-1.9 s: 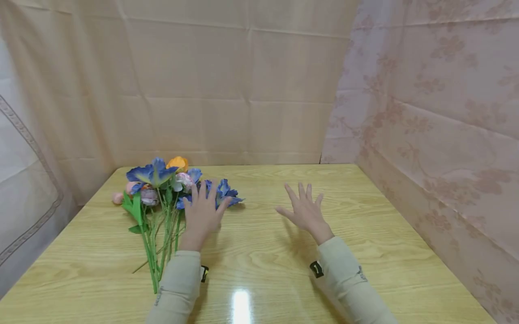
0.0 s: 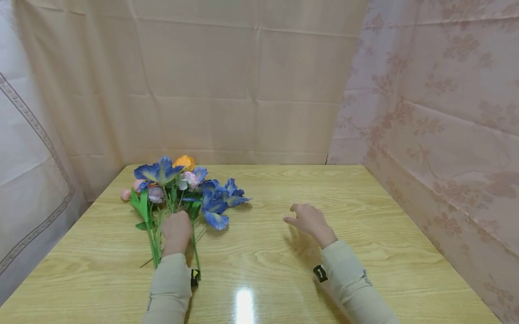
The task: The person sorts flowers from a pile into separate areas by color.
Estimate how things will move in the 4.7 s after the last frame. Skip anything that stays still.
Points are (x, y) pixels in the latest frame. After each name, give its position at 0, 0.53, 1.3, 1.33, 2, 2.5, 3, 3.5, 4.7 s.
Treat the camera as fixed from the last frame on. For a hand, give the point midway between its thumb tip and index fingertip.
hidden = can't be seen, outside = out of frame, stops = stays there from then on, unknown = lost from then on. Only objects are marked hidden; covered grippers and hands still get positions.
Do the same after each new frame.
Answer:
blue iris flower: (213, 213) (210, 193) (224, 179) (226, 179) (244, 184) (253, 179) (311, 164) (334, 167) (343, 183)
left hand: (185, 223) (193, 206) (231, 202) (234, 203) (255, 212) (254, 209) (252, 216) (250, 221) (251, 228)
right hand: (288, 215) (286, 217) (276, 219) (274, 219) (254, 233) (266, 225) (317, 204) (344, 204) (360, 209)

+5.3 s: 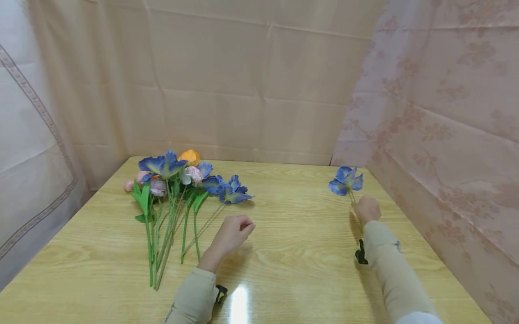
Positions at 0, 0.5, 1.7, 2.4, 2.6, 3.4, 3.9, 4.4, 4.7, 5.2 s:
orange rose with leaves: (189, 159) (189, 159) (189, 159) (189, 159) (189, 159) (188, 161) (177, 162) (178, 159) (175, 149) (193, 149)
left hand: (255, 227) (254, 227) (246, 222) (172, 218) (169, 226) (172, 225) (166, 219) (173, 211) (177, 203) (200, 200)
right hand: (357, 207) (333, 190) (302, 200) (298, 204) (298, 205) (296, 207) (293, 209) (291, 212) (289, 213) (282, 218)

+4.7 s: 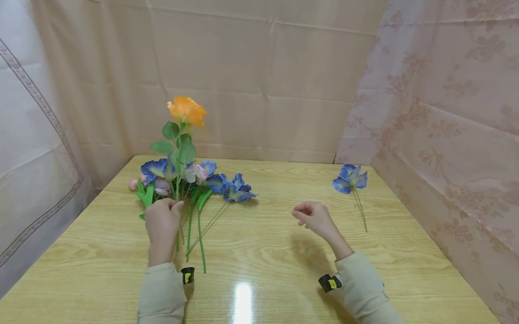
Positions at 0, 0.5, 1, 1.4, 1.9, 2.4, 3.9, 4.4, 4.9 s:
orange rose with leaves: (179, 148) (197, 148) (226, 158) (247, 167) (264, 176) (264, 177) (311, 182) (318, 189) (316, 193)
left hand: (181, 203) (205, 199) (235, 208) (254, 217) (266, 224) (267, 226) (266, 231) stops
right hand: (293, 212) (286, 217) (272, 226) (261, 236) (262, 235) (264, 238) (315, 225) (323, 227) (322, 228)

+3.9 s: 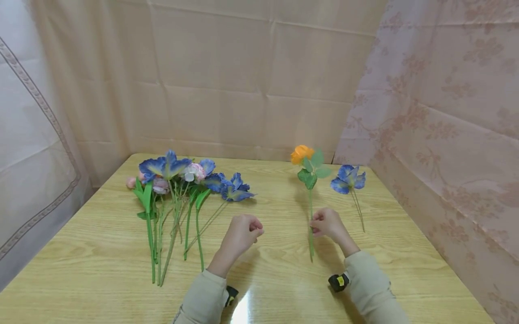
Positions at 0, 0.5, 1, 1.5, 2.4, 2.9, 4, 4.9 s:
orange rose with leaves: (310, 182) (316, 189) stops
left hand: (264, 231) (264, 232) (264, 234) (266, 236) (263, 234) (236, 217) (156, 234) (147, 242)
right hand: (313, 224) (321, 227) (320, 228) (319, 230) (315, 226) (306, 228) (303, 233) (301, 235)

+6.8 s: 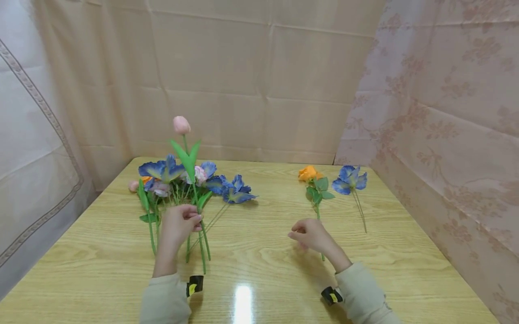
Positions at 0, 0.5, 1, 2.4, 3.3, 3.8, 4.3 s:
pink tulip: (193, 178) (224, 179) (249, 183) (270, 188) (281, 200) (277, 204) (275, 205)
left hand: (202, 213) (231, 218) (253, 225) (260, 226) (258, 229) stops
right hand: (291, 232) (279, 236) (264, 242) (272, 237) (284, 234) stops

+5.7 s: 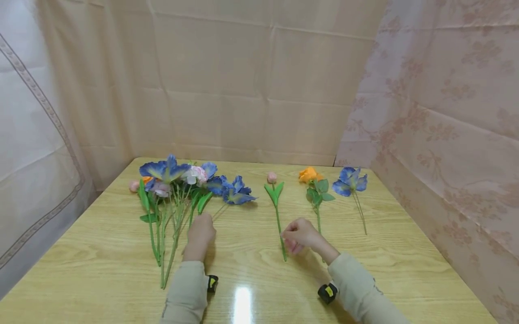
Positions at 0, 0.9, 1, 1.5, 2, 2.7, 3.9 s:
blue iris flower: (235, 195) (235, 195) (235, 195) (234, 193) (250, 177) (266, 175) (309, 158)
left hand: (210, 228) (204, 229) (205, 229) (214, 230) (238, 228) (261, 233) (271, 234)
right hand: (283, 236) (283, 239) (282, 239) (282, 240) (277, 240) (264, 247) (309, 221)

